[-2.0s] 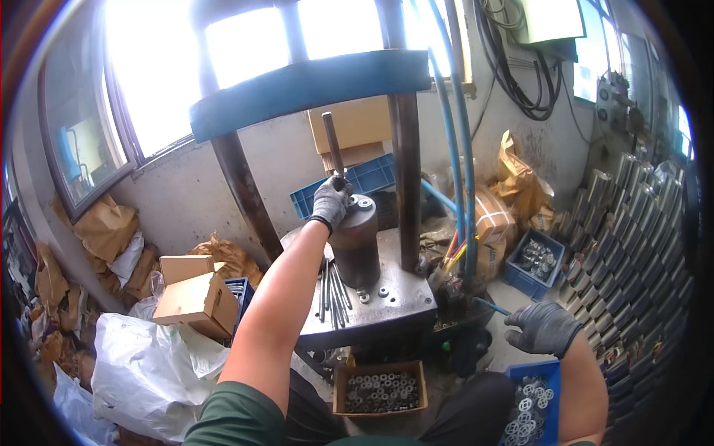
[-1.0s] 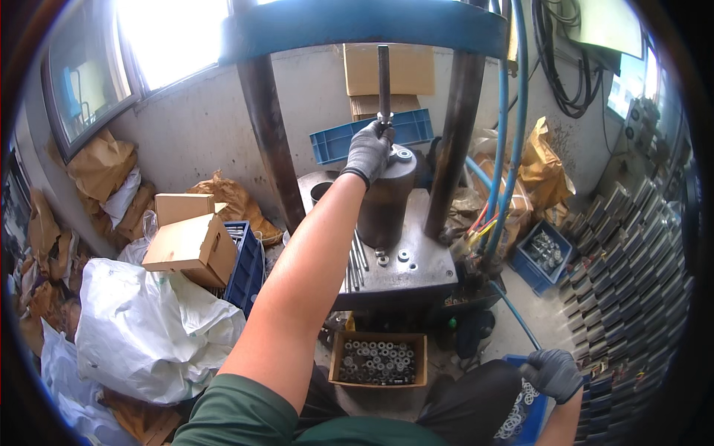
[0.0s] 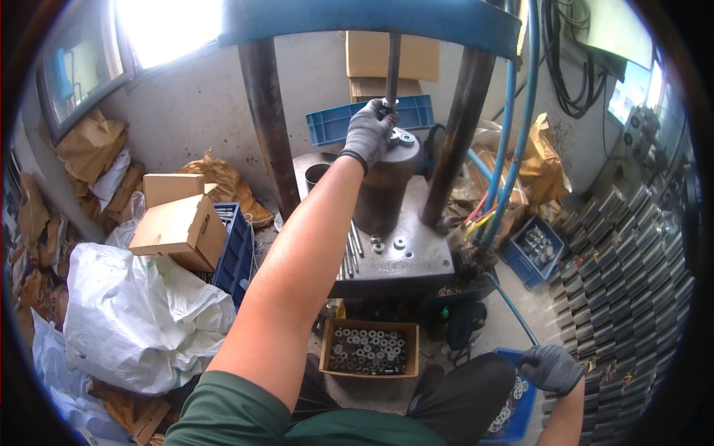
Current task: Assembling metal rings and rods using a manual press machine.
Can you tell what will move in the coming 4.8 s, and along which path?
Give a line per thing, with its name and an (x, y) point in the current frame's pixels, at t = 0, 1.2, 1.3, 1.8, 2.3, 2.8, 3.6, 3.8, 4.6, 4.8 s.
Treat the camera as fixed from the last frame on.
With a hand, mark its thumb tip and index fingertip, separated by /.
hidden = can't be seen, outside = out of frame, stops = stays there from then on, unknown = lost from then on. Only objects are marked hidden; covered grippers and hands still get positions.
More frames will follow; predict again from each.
blue press lever with ball knob: (518, 316) (517, 319) (517, 312) (519, 311) (518, 309) (520, 309) (518, 304) (535, 280) (538, 244) (543, 248)
steel shaft assembly with fitted rings: (390, 110) (388, 130) stops
left hand: (397, 115)/(390, 108) (385, 102)/(391, 109) (382, 102)/(387, 109) (384, 104)/(391, 109) (383, 105)/(390, 111) (382, 105)/(391, 111) (382, 105)/(391, 109) (382, 105)/(391, 109) (378, 115)/(380, 98) (384, 163)/(384, 138)
right hand: (524, 367)/(522, 360) (519, 375)/(521, 366) (524, 361)/(526, 352) (529, 357)/(528, 347) (529, 360)/(526, 350) (530, 360)/(528, 353) (543, 340)/(541, 330) (571, 254)/(571, 246) (559, 186)/(561, 186) (560, 193)/(564, 196)

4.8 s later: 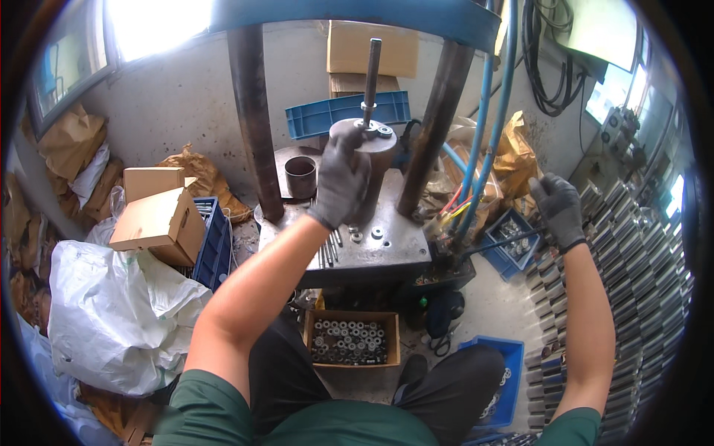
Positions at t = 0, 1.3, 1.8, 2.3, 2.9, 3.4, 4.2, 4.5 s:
blue press lever with ball knob: (519, 236) (519, 289) stops
dark steel pressing tube: (371, 71) (371, 71) (371, 71) (371, 71) (368, 71) (368, 73) (313, 82) (325, 78)
left hand: (363, 154)/(364, 129) (362, 269)/(371, 257) (380, 271)/(381, 255) (347, 104)/(340, 94) (375, 103)/(359, 105) (371, 106)/(361, 106) (347, 90)/(346, 94) (355, 95)/(356, 98)
right hand: (535, 183)/(539, 187) (404, 281)/(401, 267) (384, 287)/(380, 265) (408, 261)/(409, 249) (405, 254)/(407, 245) (398, 172)/(399, 160) (377, 140)/(382, 133) (378, 138)/(386, 125)

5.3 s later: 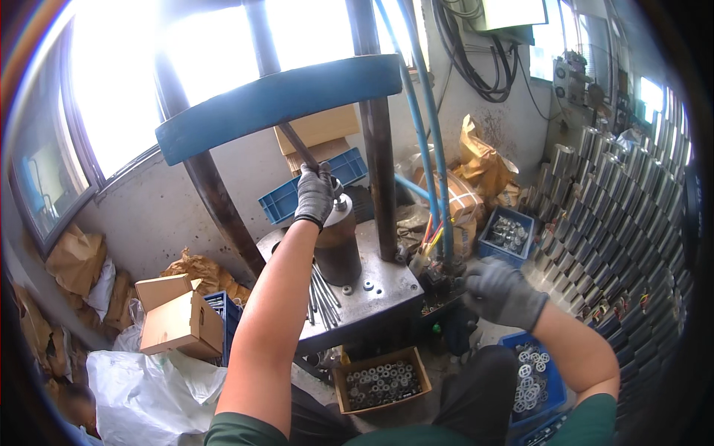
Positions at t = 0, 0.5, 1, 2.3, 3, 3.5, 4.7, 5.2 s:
blue press lever with ball knob: (469, 293) (493, 263) (483, 242) (491, 296) stops
dark steel pressing tube: (298, 145) (303, 146) (315, 131) stops
right hand: (466, 299)/(474, 291) (503, 230)/(499, 216) (478, 192)/(481, 172) (517, 333)/(513, 324) (515, 336)/(512, 331) (518, 334)/(513, 325) (520, 346)/(518, 340) (517, 335)/(516, 331)

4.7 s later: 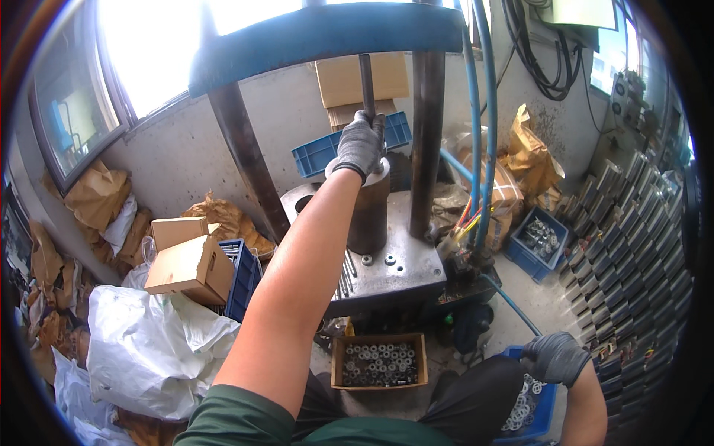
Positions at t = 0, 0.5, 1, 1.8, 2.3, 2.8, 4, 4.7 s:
blue press lever with ball knob: (518, 309) (515, 306) (516, 305) (515, 306) (531, 250) (533, 260) (531, 298) (531, 298)
dark steel pressing tube: (367, 85) (365, 87) (366, 88) (365, 87) (368, 87) (377, 137) (364, 321) (433, 337)
steel shaft assembly with fitted rings: (378, 151) (375, 151) (377, 151) (376, 151) (380, 148) (387, 170) (384, 363) (420, 386)
left hand: (381, 116)/(373, 122) (377, 117)/(370, 121) (379, 117)/(372, 122) (378, 117)/(372, 122) (383, 116)/(376, 122) (388, 153)/(383, 147) (386, 332)/(391, 341) (407, 345)/(414, 337)
right hand: (526, 364)/(526, 357) (527, 351)/(526, 346) (526, 355)/(527, 349) (529, 355)/(528, 347) (548, 194)/(550, 188) (568, 210)/(560, 197) (389, 341)/(387, 328) (439, 356)/(418, 363)

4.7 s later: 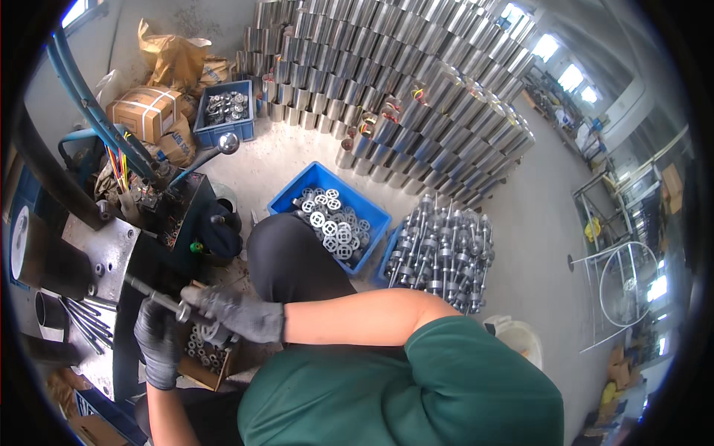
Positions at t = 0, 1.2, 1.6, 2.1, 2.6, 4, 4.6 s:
dark steel pressing tube: (152, 293) (91, 314) stops
steel shaft assembly with fitted rings: (214, 328) (470, 208) (448, 207) (462, 211) hidden hidden hidden
small metal ring: (98, 270) (98, 270) (98, 270) (98, 270) (98, 270) hidden (103, 253)
left hand: (171, 312)/(166, 301) (182, 336)/(180, 325) (186, 341)/(182, 332) (193, 340)/(189, 331) (190, 350)/(184, 343) (100, 340)/(95, 337) (101, 322)/(107, 311)
right hand: (189, 292)/(189, 316) (447, 198)/(445, 194) (448, 203)/(448, 190) (467, 202)/(464, 202) (435, 204)/(430, 201) (117, 263)/(116, 254) (107, 246)/(101, 240)

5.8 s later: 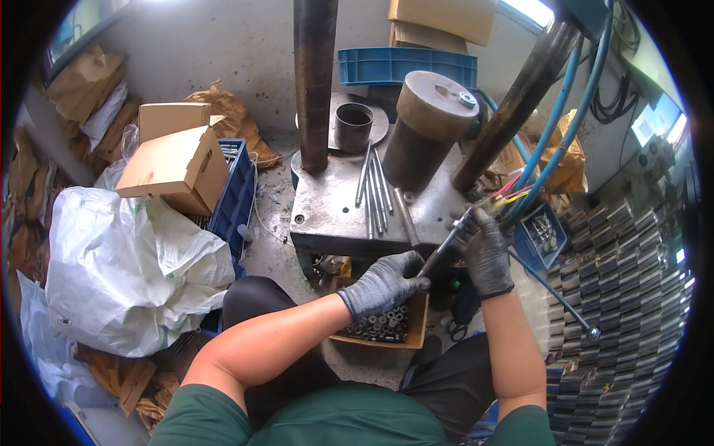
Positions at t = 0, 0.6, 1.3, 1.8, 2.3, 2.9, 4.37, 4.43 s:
thin steel rod: (445, 243) (444, 243) (491, 219) (502, 210) (490, 216) (482, 226) (499, 383) (471, 355)
small metal ring: (461, 224) (450, 233) (489, 220) (501, 212) hidden hidden hidden hidden
left hand: (426, 283)/(419, 268) (425, 281)/(421, 267) (425, 278)/(426, 257) (395, 318)/(397, 300) (395, 319)/(396, 299) (390, 319)/(395, 300) (331, 183)/(329, 175) (301, 175)/(299, 166)
right hand: (478, 213)/(468, 206) (461, 223)/(442, 224) (495, 209)/(488, 199) (509, 201)/(502, 194) (505, 198)/(496, 198) (490, 211)/(479, 217) (494, 367)/(499, 359) (476, 356)/(477, 344)

